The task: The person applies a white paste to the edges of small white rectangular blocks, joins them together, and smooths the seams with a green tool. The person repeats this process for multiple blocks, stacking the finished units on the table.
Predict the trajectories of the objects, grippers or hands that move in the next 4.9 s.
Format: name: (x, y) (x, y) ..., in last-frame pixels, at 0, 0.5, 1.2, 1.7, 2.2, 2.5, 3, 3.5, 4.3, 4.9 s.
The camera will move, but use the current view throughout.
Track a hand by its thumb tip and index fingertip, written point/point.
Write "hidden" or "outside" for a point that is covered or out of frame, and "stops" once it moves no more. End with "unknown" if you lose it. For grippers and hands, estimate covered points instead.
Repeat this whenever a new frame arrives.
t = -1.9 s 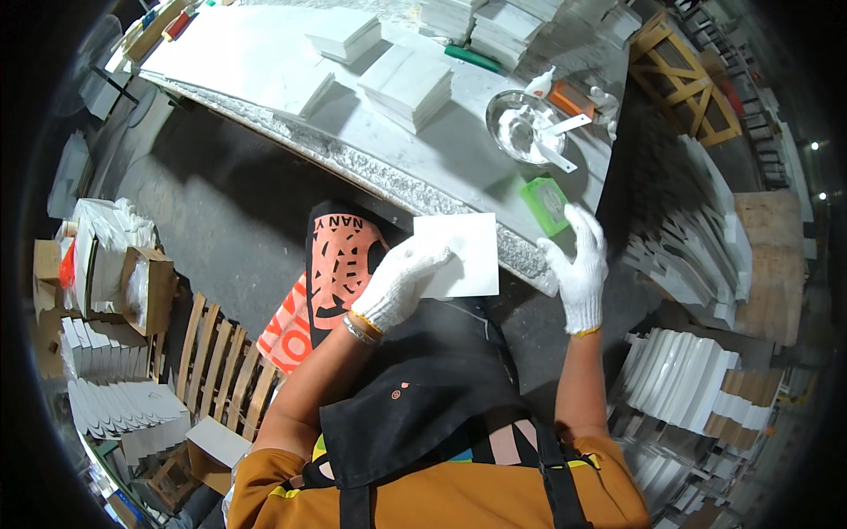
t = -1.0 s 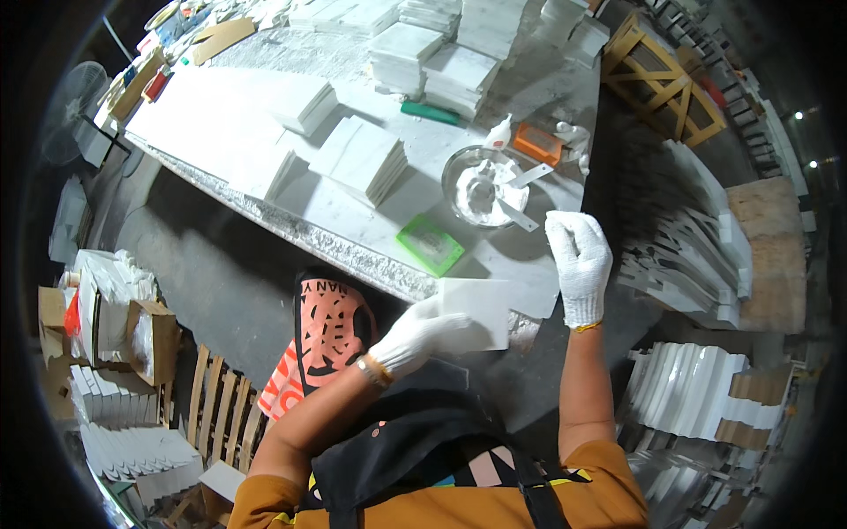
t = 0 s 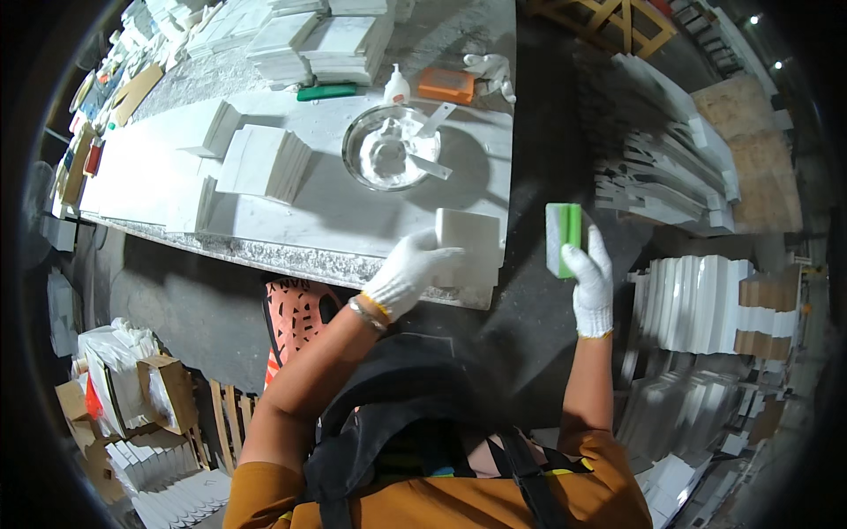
white square tile: (467, 249) (449, 249) (483, 239) stops
green sanding block: (564, 241) (587, 221) (537, 251) (534, 239) (536, 228) (528, 230) (534, 216) (532, 242) (533, 217) (544, 241)
left hand: (456, 255)/(460, 248) (438, 248)/(445, 243) (462, 261)/(480, 204) (473, 271)/(482, 210) stops
right hand: (563, 247)/(570, 207) (569, 239)/(582, 207) (545, 256)/(543, 232) (531, 239)/(537, 214) (527, 237)/(547, 209) (520, 239)/(543, 206) (532, 222)/(543, 197) (529, 248)/(537, 228) (524, 226)/(545, 200) (539, 240)/(549, 215)

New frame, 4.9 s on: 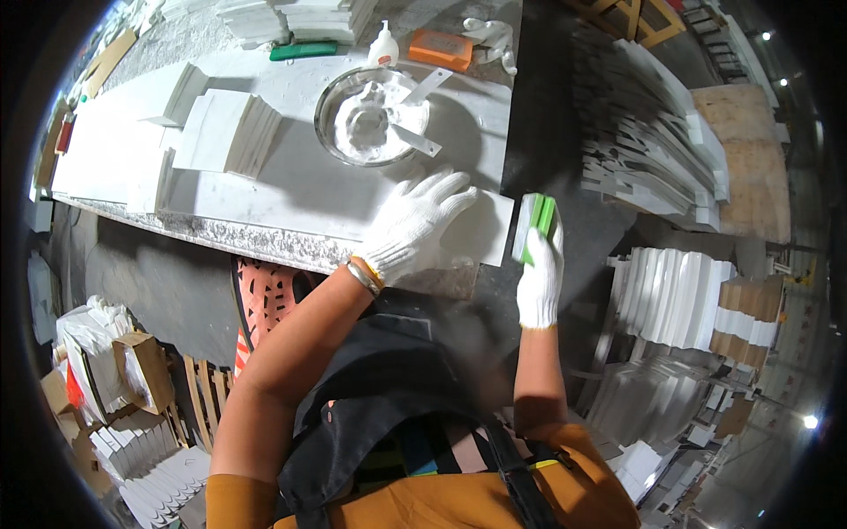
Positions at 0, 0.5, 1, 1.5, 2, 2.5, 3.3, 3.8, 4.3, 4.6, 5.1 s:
white square tile: (471, 225) (474, 227) (469, 225) (472, 225) (472, 225) (471, 226) (470, 225) (442, 223) (458, 251) (445, 274) (460, 303)
green sanding block: (535, 229) (520, 236) (522, 220) (523, 222) (520, 245) (514, 244) (529, 198) (463, 125) stops
left hand: (460, 255)/(471, 192) (460, 252)/(471, 193) (461, 253)/(473, 194) (460, 253)/(476, 193) (458, 248)/(475, 193) (457, 248)/(474, 195) (459, 249)/(473, 192) (442, 243)/(440, 179) (455, 290)/(418, 189) (432, 284)/(438, 252) (448, 312)/(455, 280)
right hand: (530, 228)/(542, 201) (518, 235)/(536, 204) (522, 218)/(539, 190) (519, 224)/(532, 199) (513, 248)/(527, 223) (501, 248)/(532, 214) (528, 195)/(541, 171) (496, 144)/(514, 114) (484, 260)/(479, 236) (469, 281)/(474, 253) (556, 248)/(521, 224)

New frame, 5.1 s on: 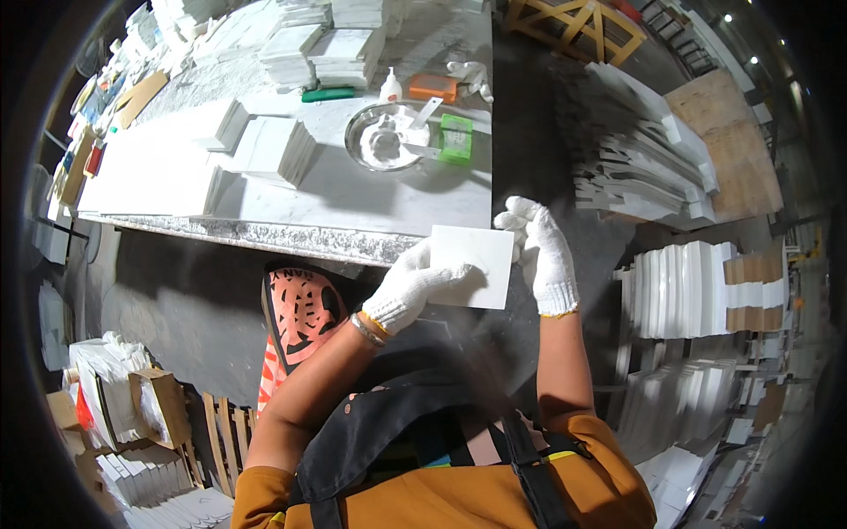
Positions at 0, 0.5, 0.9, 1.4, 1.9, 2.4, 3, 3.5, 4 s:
white square tile: (470, 267) (469, 249) (474, 242) (477, 255) (480, 261) (481, 254) (480, 262) (481, 269) (481, 262)
left hand: (461, 271)/(464, 251) (456, 252)/(461, 236) (454, 242)/(464, 236) (456, 260)/(464, 247) (463, 259)/(471, 247) (471, 263)/(474, 243) (468, 262)/(476, 250) (465, 263)/(473, 254) (430, 225)/(452, 230)
right hand: (539, 212)/(511, 205) (504, 294)/(499, 255) (469, 291)/(523, 221) (552, 233)/(545, 212) (528, 228)/(496, 217) (542, 240)/(551, 207) (558, 242)/(564, 221) (523, 273)/(505, 261) (519, 265)/(506, 255)

